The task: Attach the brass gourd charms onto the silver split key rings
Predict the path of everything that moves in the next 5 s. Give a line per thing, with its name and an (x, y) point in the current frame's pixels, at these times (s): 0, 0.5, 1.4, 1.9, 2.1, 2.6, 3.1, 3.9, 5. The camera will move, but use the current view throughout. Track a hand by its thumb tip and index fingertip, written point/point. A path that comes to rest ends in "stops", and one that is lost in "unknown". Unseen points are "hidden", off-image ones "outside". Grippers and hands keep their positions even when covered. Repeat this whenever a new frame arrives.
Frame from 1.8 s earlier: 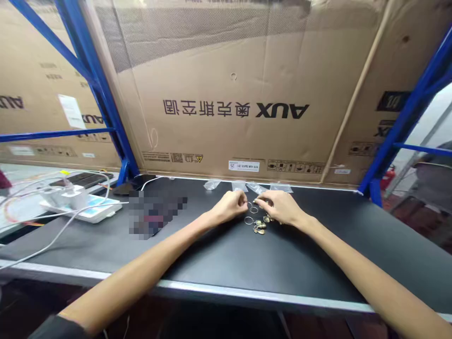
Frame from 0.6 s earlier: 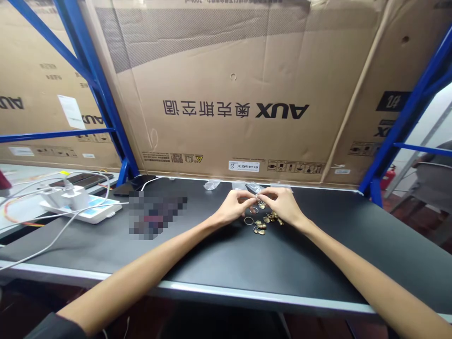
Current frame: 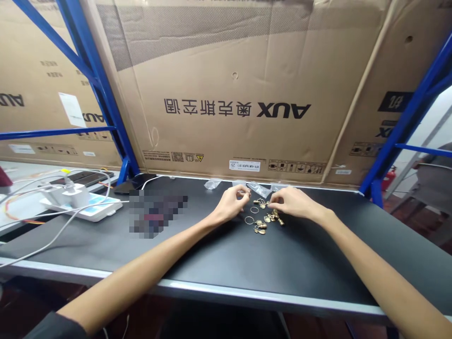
silver key ring with brass gourd charms: (249, 194) (250, 197) (258, 201) (255, 200) (251, 196) (251, 196) (252, 197) (252, 199) (256, 201)
left hand: (253, 194)/(250, 198) (252, 199)/(250, 200) (256, 206)/(256, 208) (255, 197)/(253, 201) (253, 194)/(251, 198) (253, 197)/(251, 198) (255, 197)/(252, 199) (255, 198)/(253, 201) (256, 204)/(256, 205)
right hand: (270, 205)/(271, 209) (278, 214)/(277, 218) (263, 206)/(263, 209) (263, 208)/(262, 208) (275, 209)/(277, 214) (283, 214)/(285, 216) (279, 211)/(283, 214) (277, 207)/(276, 209) (260, 199)/(259, 202)

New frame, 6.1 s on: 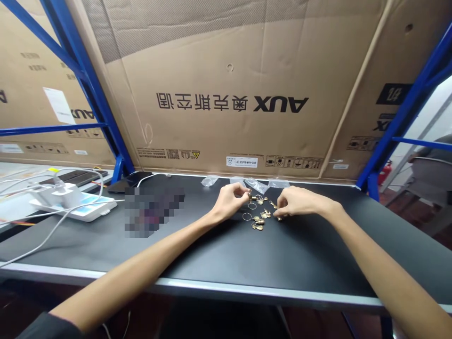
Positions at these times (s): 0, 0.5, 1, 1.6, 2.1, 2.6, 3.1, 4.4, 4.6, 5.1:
brass gourd charm: (258, 227) (258, 227) (258, 227) (258, 227) (258, 210) (258, 195) (255, 197) hidden hidden hidden
brass gourd charm: (278, 217) (268, 201) (264, 194) hidden hidden hidden hidden hidden hidden hidden
left hand: (250, 193)/(249, 197) (253, 196)/(250, 199) (254, 197)/(252, 199) (254, 197)/(252, 198) (252, 197)/(252, 198) (254, 197)/(252, 199) (253, 197)/(252, 199) (246, 192)/(246, 204) (245, 192)/(244, 203) (244, 212)/(247, 212)
right hand: (276, 214)/(283, 218) (270, 204)/(270, 208) (262, 194)/(267, 200) (265, 213)/(266, 217) (256, 224)/(256, 230) (260, 192)/(258, 196) (255, 195)/(255, 198) (254, 196)/(253, 199) (252, 198)/(250, 198) (259, 209)/(259, 211)

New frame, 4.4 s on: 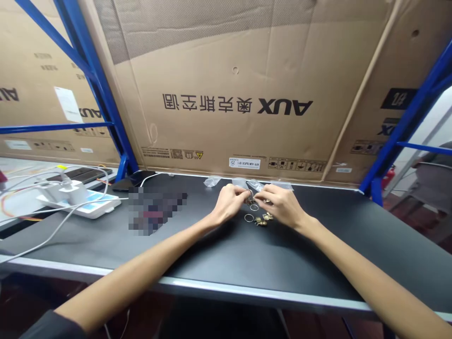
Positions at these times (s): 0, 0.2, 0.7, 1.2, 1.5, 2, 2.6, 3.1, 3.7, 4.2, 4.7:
silver split key ring: (249, 218) (249, 218) (250, 218) (251, 215) (254, 197) (258, 201) (248, 194) (250, 196) (254, 197) (254, 197) (249, 192)
left hand: (250, 193)/(249, 205) (248, 193)/(247, 204) (246, 213)/(249, 213) (247, 211)/(245, 210) (253, 199)/(252, 200) (262, 204)/(260, 208) (250, 197)/(248, 200) (250, 201)/(249, 202) (254, 205)/(255, 206) (254, 200)/(251, 204) (248, 195)/(247, 198)
right hand: (257, 198)/(256, 200) (255, 200)/(253, 199) (261, 210)/(261, 213) unknown

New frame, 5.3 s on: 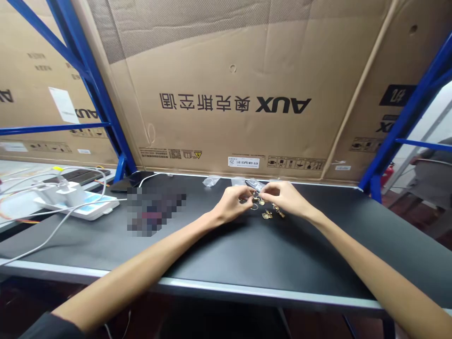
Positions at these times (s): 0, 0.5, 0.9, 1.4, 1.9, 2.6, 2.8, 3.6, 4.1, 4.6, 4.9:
left hand: (251, 201)/(250, 203) (253, 201)/(252, 203) (253, 202)/(252, 204) (253, 202)/(252, 205) (253, 200)/(251, 202) (250, 193)/(251, 196) (252, 197)/(256, 197) (251, 192)/(251, 201) (251, 192)/(256, 193) (253, 194)/(253, 201) (250, 191)/(252, 195)

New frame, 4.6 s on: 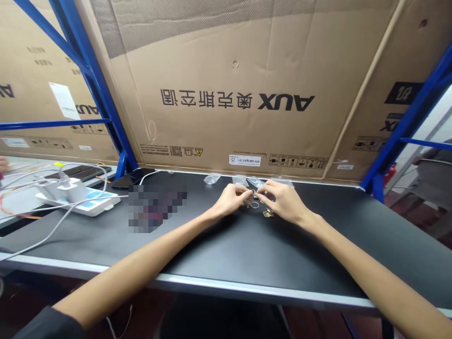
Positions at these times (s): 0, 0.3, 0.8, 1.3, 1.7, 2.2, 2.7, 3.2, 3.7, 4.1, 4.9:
brass gourd charm: (282, 212) (282, 212) (282, 212) (282, 212) (282, 212) (282, 212) (282, 212) (281, 210) (266, 196) (260, 196) (258, 198)
right hand: (258, 195)/(257, 197) (265, 192)/(268, 200) (275, 200)/(277, 203) (275, 199)/(276, 202) (269, 198)/(267, 198) (273, 198)/(272, 202) (268, 195)/(266, 197) (279, 209)/(285, 214) (266, 191)/(266, 196) (261, 192)/(261, 197) (261, 194)/(259, 199)

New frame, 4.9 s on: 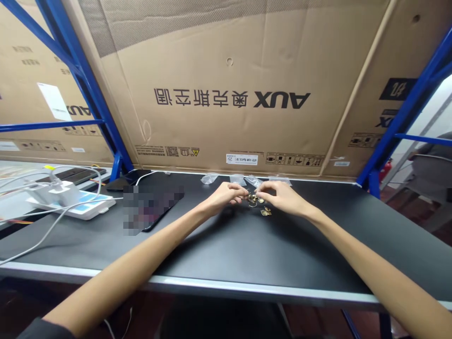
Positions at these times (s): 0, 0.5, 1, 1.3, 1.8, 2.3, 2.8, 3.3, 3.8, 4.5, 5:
silver key ring with brass gourd charms: (251, 198) (250, 198) (251, 198) (251, 198) (252, 198) (252, 193) (250, 191) (243, 193) (244, 193) (243, 193) (240, 193)
left hand: (250, 193)/(248, 197) (252, 190)/(252, 196) (255, 193)/(251, 198) (254, 192)/(251, 199) (254, 193)/(250, 201) (253, 189)/(248, 195) (250, 186)/(253, 186) (248, 186)/(251, 190) (248, 187)/(253, 187) (245, 185)/(253, 186) (245, 179)/(247, 179)
right hand: (258, 193)/(256, 198) (254, 197)/(252, 201) (254, 196)/(252, 200) (253, 195)/(252, 202) (256, 195)/(255, 200) (257, 191)/(258, 193) (248, 198)/(245, 197) (247, 196)/(249, 206) (248, 194)/(249, 204) (252, 190)/(251, 201) (253, 194)/(250, 200)

